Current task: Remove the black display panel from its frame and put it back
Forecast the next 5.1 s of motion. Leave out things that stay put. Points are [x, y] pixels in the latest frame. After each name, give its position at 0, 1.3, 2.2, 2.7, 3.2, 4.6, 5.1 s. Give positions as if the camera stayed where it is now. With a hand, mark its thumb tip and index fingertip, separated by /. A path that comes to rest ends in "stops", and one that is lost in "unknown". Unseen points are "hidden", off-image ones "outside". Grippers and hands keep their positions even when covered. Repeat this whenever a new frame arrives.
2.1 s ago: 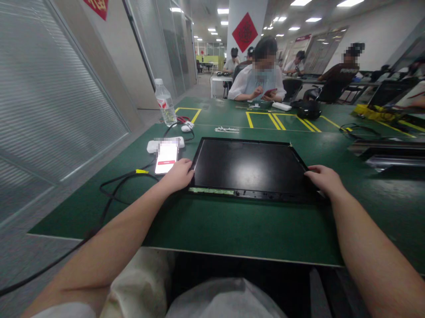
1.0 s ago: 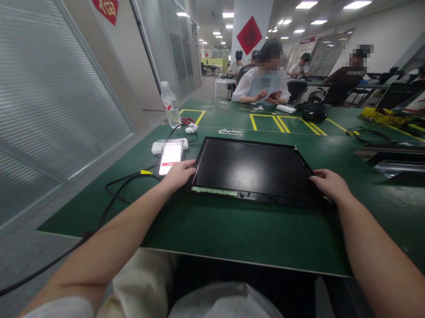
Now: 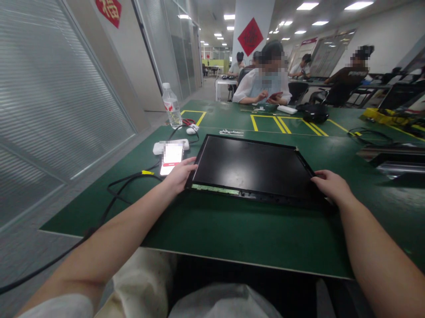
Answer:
black display panel: [255, 165] [252, 164] [251, 160] [259, 152] [275, 158] [353, 159] [347, 159]
left hand: [201, 168]/[199, 158] [201, 168]/[203, 160] [206, 165]/[208, 153] [203, 164]/[203, 149] [198, 156]/[205, 155] [207, 179]/[207, 166] [207, 179]/[206, 167]
right hand: [311, 177]/[311, 176] [310, 178]/[310, 176] [309, 175]/[311, 170] [322, 165]/[320, 164] [350, 162]/[340, 153] [361, 168]/[371, 169] [352, 174]/[361, 173]

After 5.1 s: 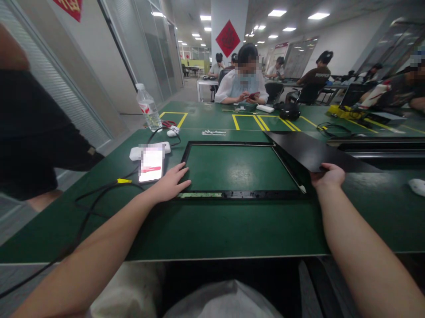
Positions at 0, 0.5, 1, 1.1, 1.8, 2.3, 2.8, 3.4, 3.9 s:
black display panel: [315, 151] [315, 151] [315, 152] [316, 151] [283, 148] [253, 158] [229, 158] [229, 159] [232, 160]
left hand: [192, 181]/[191, 170] [191, 181]/[190, 170] [191, 181]/[189, 169] [191, 181]/[189, 169] [189, 177]/[182, 158] [182, 165]/[179, 157] [168, 157]/[163, 145] [173, 161]/[162, 153] [179, 164]/[166, 158]

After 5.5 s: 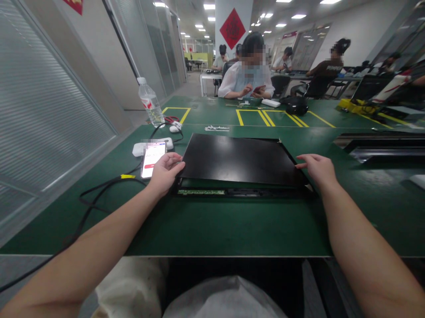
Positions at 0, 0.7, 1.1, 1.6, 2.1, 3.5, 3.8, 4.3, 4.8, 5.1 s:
left hand: [187, 166]/[176, 159] [191, 167]/[181, 159] [190, 168]/[181, 160] [193, 171]/[183, 163] [191, 172]/[183, 164] [189, 173]/[188, 165] [189, 173]/[189, 164] [190, 174]/[188, 166] stops
right hand: [301, 158]/[296, 160] [297, 159]/[294, 161] [294, 167]/[292, 166] [295, 171]/[291, 169] [297, 172]/[291, 168] stops

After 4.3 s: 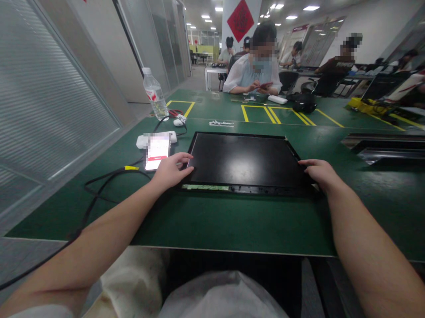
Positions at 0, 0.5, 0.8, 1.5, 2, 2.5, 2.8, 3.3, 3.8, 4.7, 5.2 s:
left hand: [194, 168]/[192, 160] [195, 169]/[193, 162] [195, 168]/[193, 162] [194, 169]/[193, 163] [194, 168]/[193, 163] [194, 169]/[194, 164] [200, 172]/[197, 166] [200, 182]/[203, 173] [200, 182]/[203, 175] stops

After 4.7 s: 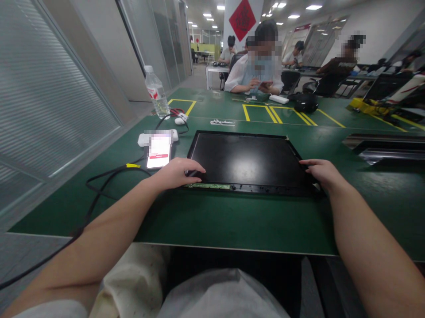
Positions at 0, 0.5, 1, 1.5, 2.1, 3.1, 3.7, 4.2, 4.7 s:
black display panel: [246, 158] [247, 158] [245, 159] [245, 159] [243, 156] [238, 155] [237, 154] [240, 150] [240, 146]
black display frame: [248, 188] [248, 188] [248, 188] [248, 188] [245, 184] [243, 186] [239, 189] [242, 189] [250, 188]
left hand: [201, 179]/[204, 175] [202, 179]/[203, 175] [200, 171]/[197, 160] [189, 165]/[195, 158] [189, 156]/[187, 147] [200, 158]/[198, 151] [195, 155]/[198, 148] [201, 161]/[200, 148] [185, 150]/[187, 141]
right hand: [304, 172]/[297, 164] [302, 172]/[296, 164] [304, 171]/[297, 164] [302, 169]/[297, 165] [302, 169]/[297, 165] [300, 169]/[296, 164] [300, 169]/[295, 164] [299, 164]/[297, 161] [309, 152]/[304, 154]

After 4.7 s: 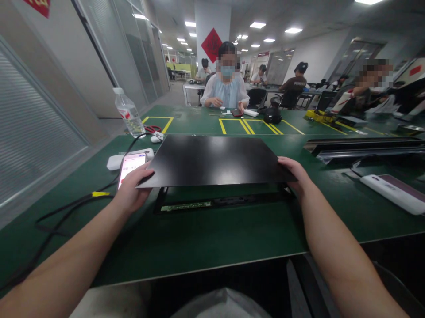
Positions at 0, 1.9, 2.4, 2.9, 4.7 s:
black display panel: [216, 161] hidden [302, 154] [299, 156] [271, 148]
left hand: [159, 172]/[162, 161] [185, 213]/[191, 187] [185, 212]/[190, 188] [186, 213]/[191, 188] [172, 175]/[174, 162]

